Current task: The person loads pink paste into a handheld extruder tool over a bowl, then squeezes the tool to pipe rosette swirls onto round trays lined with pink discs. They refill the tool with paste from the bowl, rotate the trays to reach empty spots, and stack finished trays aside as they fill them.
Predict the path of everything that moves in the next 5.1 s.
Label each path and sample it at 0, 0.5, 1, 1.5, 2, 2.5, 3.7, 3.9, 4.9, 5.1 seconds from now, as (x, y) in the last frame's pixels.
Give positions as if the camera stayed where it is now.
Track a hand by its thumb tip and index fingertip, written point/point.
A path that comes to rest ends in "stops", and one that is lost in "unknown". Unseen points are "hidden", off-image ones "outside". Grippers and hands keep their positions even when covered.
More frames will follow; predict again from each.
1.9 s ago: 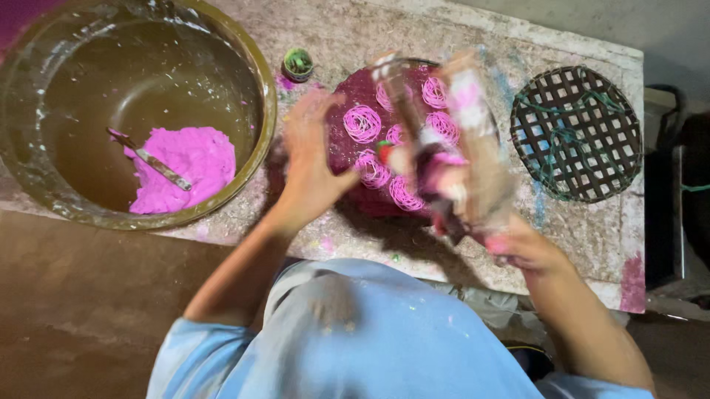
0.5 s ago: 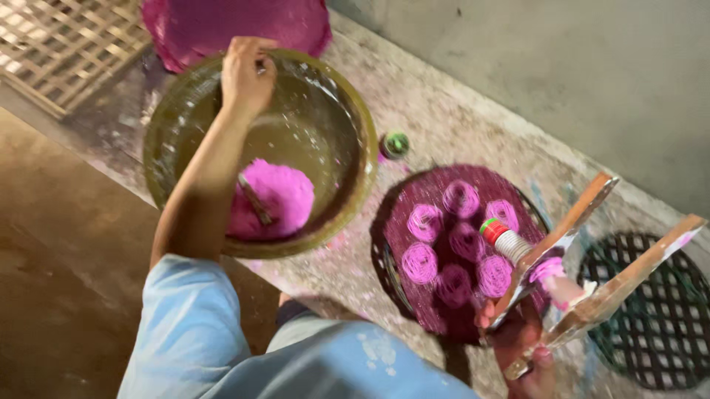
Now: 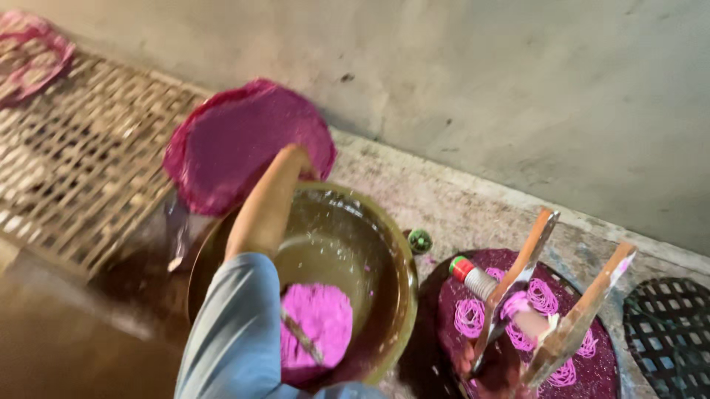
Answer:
wooden hand-press extruder: (530, 319) (582, 343) outside outside outside (583, 390) (541, 346) (544, 340) (506, 316) (508, 302)
round pink mesh liner: (250, 144) (249, 146) (342, 115) (515, 304) (526, 330) (538, 341) stops
left hand: (317, 174)/(320, 167) (307, 150)/(294, 133) (395, 123)/(402, 105) (547, 378)/(573, 364) outside/(571, 366) (512, 311)/(531, 300) (469, 271)/(518, 289) (490, 305)/(501, 317) (429, 258)/(446, 266) (430, 244)/(448, 255)
right hand: (528, 361)/(478, 328) (553, 340)/(515, 360) outside/(616, 398) outside outside outside (603, 393)/outside (601, 391)/outside (550, 336)/(548, 368) (545, 322)/(551, 347)

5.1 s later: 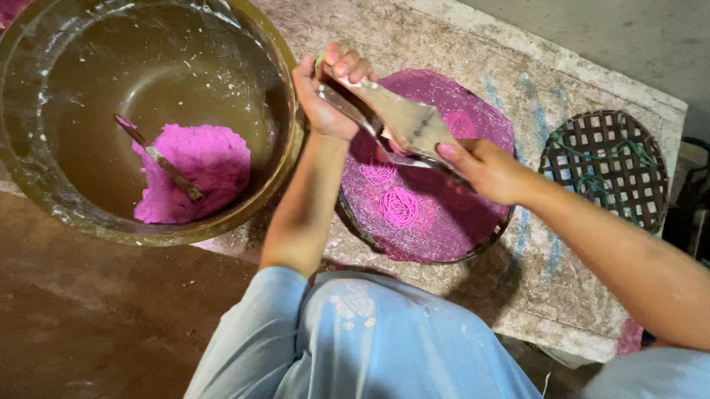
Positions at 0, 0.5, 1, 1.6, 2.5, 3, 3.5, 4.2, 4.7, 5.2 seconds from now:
wooden hand-press extruder: (404, 127) (412, 120) (426, 105) (408, 93) (421, 82) (455, 63) (455, 60) (465, 65) (473, 55) (507, 39)
left hand: (307, 52)/(330, 67) (320, 48)/(358, 44) (365, 137)/(355, 108) (318, 5)/(345, 29) (337, 16)/(382, 18) (394, 92)/(376, 51) outside outside/(412, 2) (442, 12)/(464, 57) (412, 88)/(433, 31)
right hand: (443, 148)/(450, 177) (449, 140)/(446, 163) (466, 134)/(455, 155) (447, 108)/(450, 138) (457, 100)/(450, 118) (486, 86)/(473, 108) (488, 78)/(479, 106) (496, 82)/(500, 112) (508, 76)/(498, 98) (518, 83)/(520, 101)

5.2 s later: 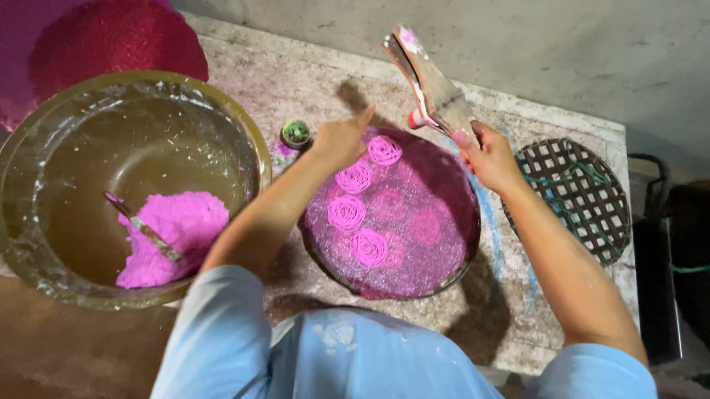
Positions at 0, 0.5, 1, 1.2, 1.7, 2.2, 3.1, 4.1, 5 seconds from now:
wooden hand-press extruder: (433, 94) (223, 329) (102, 269) (103, 234) (44, 202) (55, 186) (80, 175) (21, 155) (15, 195)
narrow paste spatula: (144, 227) (144, 227) hidden hidden hidden (175, 167) (162, 164) (96, 225) (146, 204)
left hand: (364, 141)/(375, 94) (209, 340)/(254, 301) (44, 272)/(79, 237) (69, 275)/(112, 256) (59, 256)/(67, 242) (81, 242)/(89, 230) (119, 226)/(118, 207) (55, 179)/outside (46, 199)/outside
right hand: (449, 127)/(457, 142) (300, 341)/(284, 264) (223, 270)/(224, 250) (192, 146)/(151, 159) (160, 221)/(167, 217) (205, 193)/(191, 171) (178, 170)/(153, 147) (148, 241)/(115, 214) (157, 213)/(163, 211)

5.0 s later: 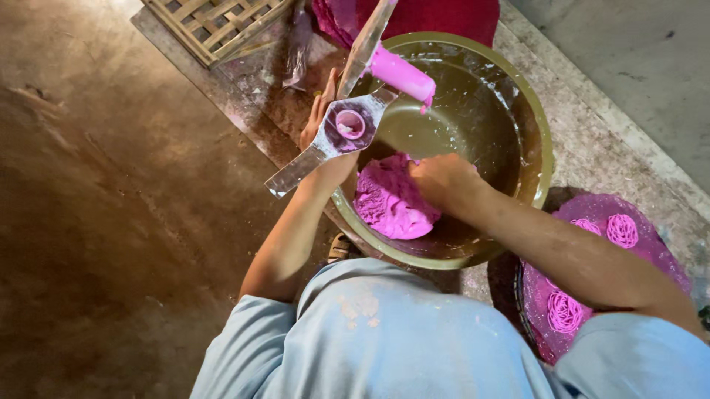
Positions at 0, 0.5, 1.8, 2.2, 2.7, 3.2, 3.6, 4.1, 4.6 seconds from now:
wooden hand-press extruder: (353, 109) (362, 107) (405, 100) (411, 138) (391, 141) (394, 144) (382, 119) (395, 106) (403, 98)
narrow paste spatula: (413, 163) (447, 216) (444, 147) (459, 167) (452, 165) (448, 161) (478, 160) (433, 141) (425, 214)
left hand: (366, 123)/(348, 90) (373, 127)/(364, 97) (404, 132)/(394, 69) (404, 153)/(402, 104) (393, 170)/(397, 122) (391, 155)/(409, 133) (390, 146)/(388, 103) (394, 135)/(389, 95) (403, 164)/(407, 148)
right hand: (418, 177)/(419, 176) (473, 224)/(449, 206) (461, 180)/(459, 152) (487, 182)/(472, 171) (511, 190)/(498, 169) (517, 195)/(507, 176) (514, 192)/(502, 157) (450, 180)/(446, 148) (472, 187)/(471, 137)

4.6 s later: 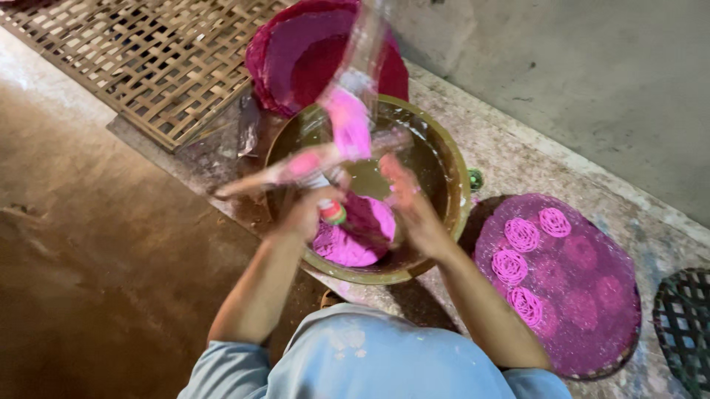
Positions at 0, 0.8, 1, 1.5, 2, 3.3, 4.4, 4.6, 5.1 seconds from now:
wooden hand-press extruder: (327, 144) (578, 309) (606, 298) outside (612, 315) (599, 292) (605, 279) (588, 258) (589, 259)
round pink mesh liner: (558, 284) (558, 284) (558, 284) (532, 271) (563, 271) stops
round woven tray with pink rosettes: (558, 288) (558, 288) (558, 288) (532, 276) (558, 274) stops
left hand: (339, 195)/(342, 183) (588, 345)/(606, 336) (592, 341)/(609, 313) (467, 263)/(459, 245) (548, 220)/(564, 208) (549, 210)/(570, 221) (541, 191)/(581, 203) (531, 176)/(553, 191) (529, 179)/(551, 191)
right hand: (389, 199)/(381, 161) (615, 355)/(676, 317) (698, 393)/(637, 306) outside/(657, 341) (696, 383)/(604, 357) (643, 335)/(617, 357) (646, 314)/(614, 342) (623, 289)/(603, 317) (621, 287)/(610, 321)

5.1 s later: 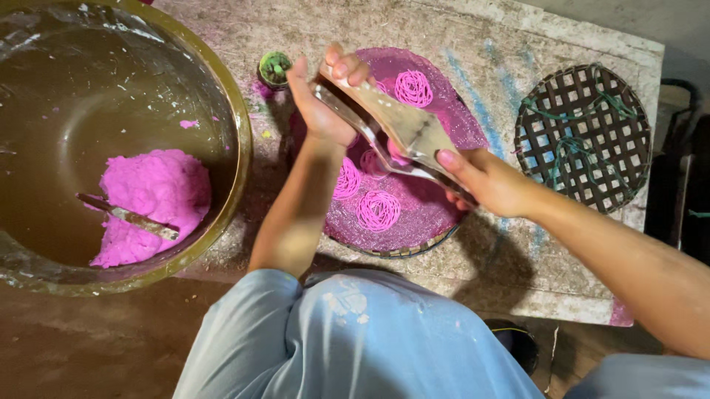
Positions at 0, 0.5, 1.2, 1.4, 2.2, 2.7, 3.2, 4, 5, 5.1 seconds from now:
wooden hand-press extruder: (405, 135) (418, 119) (442, 126) (443, 100) (457, 84) (465, 73) (450, 180) (444, 190) (497, 154) (481, 149)
left hand: (299, 55)/(331, 63) (343, 59)/(383, 79) (344, 16)/(392, 21) outside/(380, 17) outside/(400, 4) (408, 50)/(424, 71) (376, 84)/(418, 87) (374, 101)/(390, 125) (428, 194)/(433, 143) (407, 197)/(426, 145)
right hand: (445, 154)/(450, 189) (461, 145)/(459, 170) (492, 142)/(473, 181) (483, 118)/(481, 151) (497, 105)/(494, 129) (492, 102)/(492, 125) (509, 197)/(489, 233) (484, 213)/(479, 224) (518, 192)/(513, 204) (498, 204)/(498, 199)

